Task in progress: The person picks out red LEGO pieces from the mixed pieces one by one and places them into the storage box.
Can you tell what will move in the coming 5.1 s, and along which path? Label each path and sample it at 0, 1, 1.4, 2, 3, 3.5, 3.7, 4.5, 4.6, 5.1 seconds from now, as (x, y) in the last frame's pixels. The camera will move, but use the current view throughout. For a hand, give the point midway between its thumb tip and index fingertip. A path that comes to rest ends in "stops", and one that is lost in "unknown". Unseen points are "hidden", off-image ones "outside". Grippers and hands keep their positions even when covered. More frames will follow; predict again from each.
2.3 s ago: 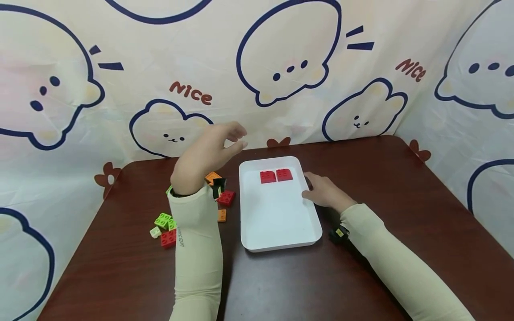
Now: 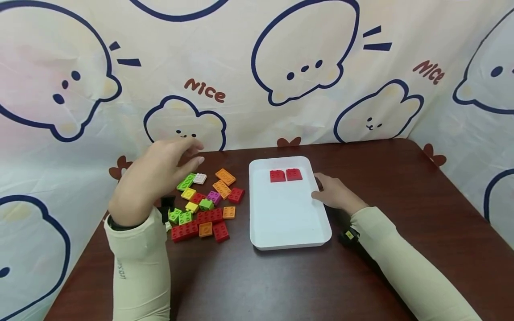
red curved LEGO brick: (198, 198) (198, 198) (198, 198) (198, 198) (200, 195) (202, 194) (202, 193) (201, 185) (201, 182) (205, 171)
left hand: (200, 156) (203, 174) (202, 186) (200, 196) (200, 197) (200, 200) (200, 199) (201, 190) (201, 186) (207, 174)

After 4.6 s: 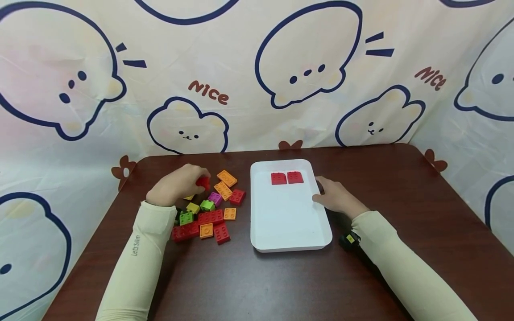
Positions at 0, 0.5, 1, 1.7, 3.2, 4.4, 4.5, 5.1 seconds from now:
red curved LEGO brick: (203, 183) (207, 172) (216, 168) (241, 153) (267, 136) (279, 138) (277, 140) (268, 153)
left hand: (203, 187) (209, 175) (218, 170) (244, 157) (269, 137) (281, 138) (279, 140) (269, 156)

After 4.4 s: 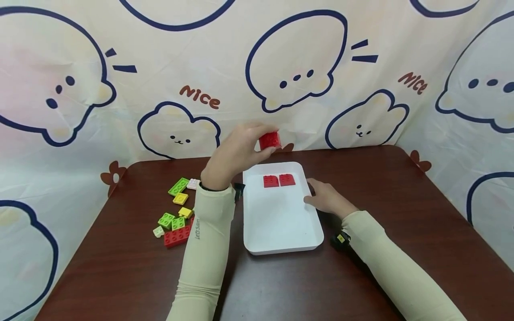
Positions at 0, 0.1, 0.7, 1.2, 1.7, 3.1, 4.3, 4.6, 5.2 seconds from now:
red curved LEGO brick: (270, 141) (268, 143) (260, 155) (257, 166) (258, 172) (257, 181) stops
left hand: (272, 140) (270, 143) (261, 158) (256, 170) (255, 174) (256, 183) (257, 181) (257, 178) (250, 160)

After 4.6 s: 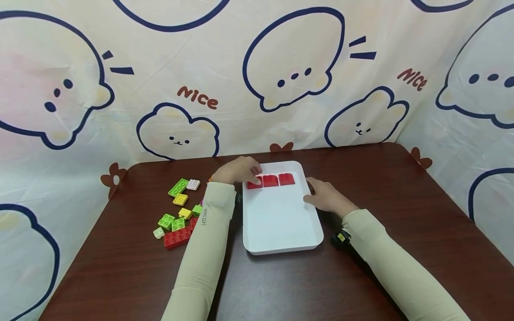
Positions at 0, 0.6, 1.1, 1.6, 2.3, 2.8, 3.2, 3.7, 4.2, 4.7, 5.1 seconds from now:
left hand: (256, 178) (248, 160) (241, 153) (233, 159) (228, 177) (231, 182) (229, 190) (229, 201) stops

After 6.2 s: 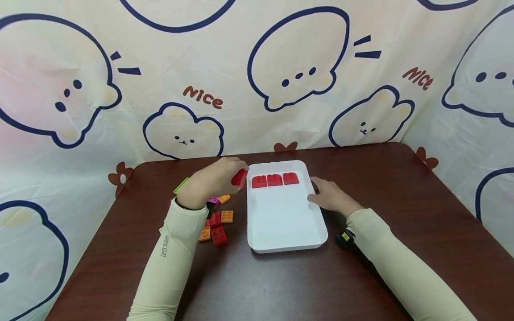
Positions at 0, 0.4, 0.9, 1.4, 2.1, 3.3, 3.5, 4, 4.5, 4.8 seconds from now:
red square LEGO brick: (239, 177) (244, 175) (251, 172) (262, 168) (274, 159) (293, 154) (299, 154) (303, 160) (298, 174) (296, 180)
left hand: (239, 183) (243, 181) (250, 178) (262, 173) (277, 164) (292, 160) (300, 159) (302, 164) (296, 178) (291, 184)

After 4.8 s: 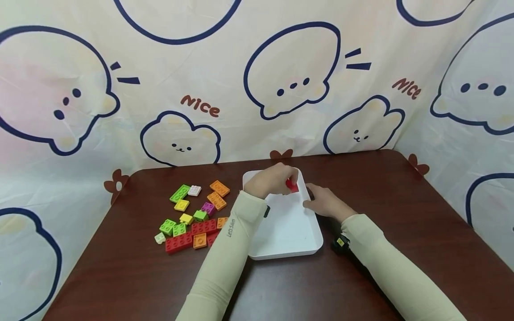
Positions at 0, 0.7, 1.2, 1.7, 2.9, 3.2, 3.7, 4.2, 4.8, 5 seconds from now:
red square LEGO brick: (292, 185) (292, 193) (290, 196) stops
left hand: (287, 190) (287, 196) (286, 197) (286, 199) (288, 195) (292, 184) (285, 174) (275, 169) (238, 167) (234, 168)

